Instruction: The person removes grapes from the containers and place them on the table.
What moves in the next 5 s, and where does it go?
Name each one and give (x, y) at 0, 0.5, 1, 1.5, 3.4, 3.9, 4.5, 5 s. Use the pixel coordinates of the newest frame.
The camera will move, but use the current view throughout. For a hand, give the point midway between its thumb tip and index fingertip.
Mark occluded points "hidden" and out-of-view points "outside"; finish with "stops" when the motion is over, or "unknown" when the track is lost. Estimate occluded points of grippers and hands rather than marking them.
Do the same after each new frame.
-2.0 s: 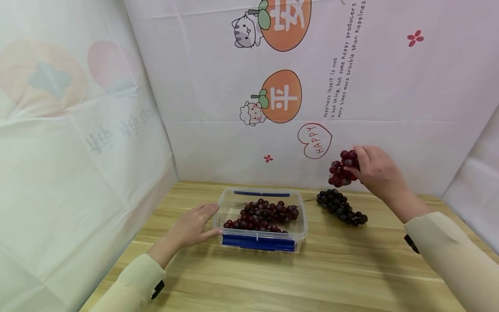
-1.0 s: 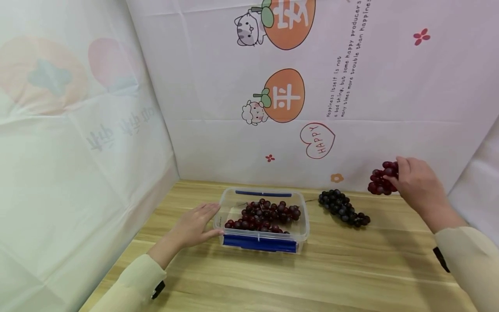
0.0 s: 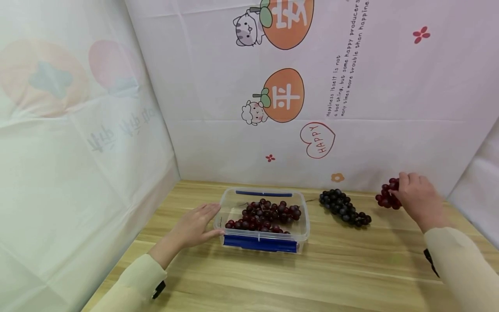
red grape bunch: (393, 194) (394, 201) (401, 207) (409, 211) (417, 216) stops
right hand: (404, 184) (406, 193) (415, 199) (420, 209) (432, 211) (424, 200) (395, 177) (360, 170)

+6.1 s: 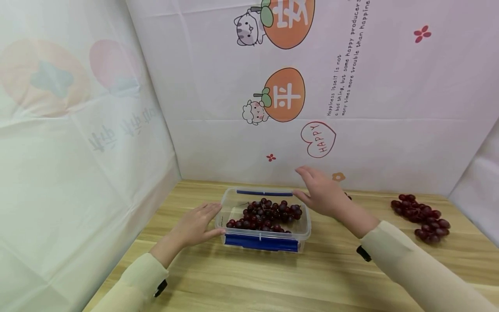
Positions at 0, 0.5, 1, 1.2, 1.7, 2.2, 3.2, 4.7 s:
right hand: (299, 181) (283, 193) (278, 201) (276, 203) (274, 208) (277, 213) (280, 217) (278, 205)

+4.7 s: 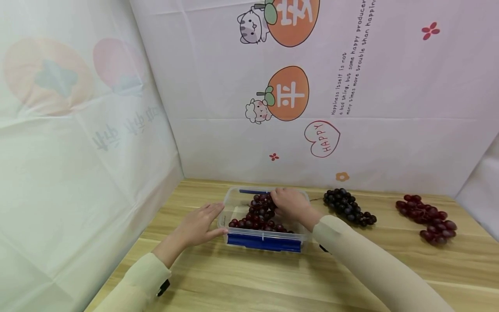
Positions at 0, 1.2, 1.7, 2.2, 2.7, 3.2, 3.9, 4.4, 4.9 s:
dark purple-red grape bunch: (269, 206) (272, 197) (274, 193) (275, 190) (277, 186) (285, 180) (310, 176) (327, 179) (345, 188)
right hand: (281, 205) (281, 189) (282, 185) (283, 182) (287, 177) (295, 170) (325, 165) (344, 170) (363, 179)

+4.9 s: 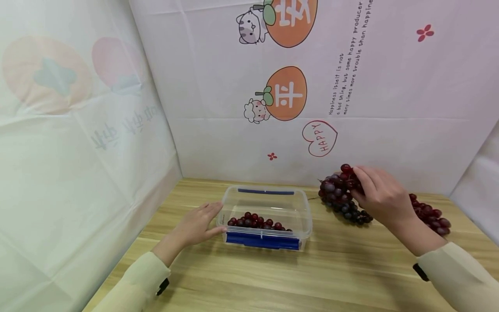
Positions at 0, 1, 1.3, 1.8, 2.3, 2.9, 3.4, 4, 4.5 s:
dark purple-red grape bunch: (342, 185) (354, 207) (355, 212) (354, 221) (350, 228) (349, 233) (353, 238) (354, 240) (356, 241)
right hand: (360, 177) (370, 199) (369, 205) (365, 213) (361, 220) (360, 224) (365, 231) (368, 235) (368, 235)

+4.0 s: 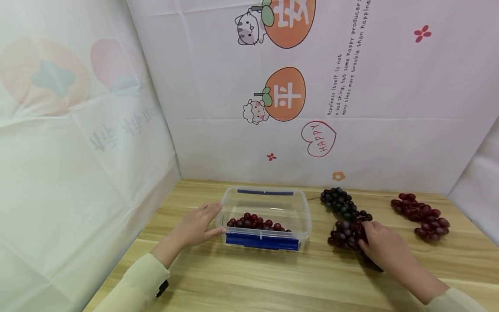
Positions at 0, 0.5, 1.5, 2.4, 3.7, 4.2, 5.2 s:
right hand: (367, 235) (367, 235) (368, 235) (369, 232) (333, 200) (307, 200) (267, 213)

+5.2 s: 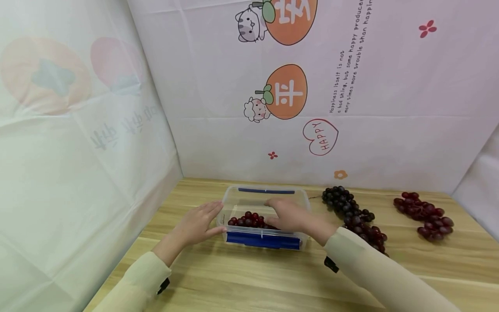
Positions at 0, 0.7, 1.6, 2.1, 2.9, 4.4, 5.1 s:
red grape bunch: (258, 223) (258, 223) (258, 222) (257, 222) (258, 221) (256, 213) (262, 205)
right hand: (269, 211) (260, 220) (258, 220) (256, 224) (257, 226) (258, 214) (261, 206)

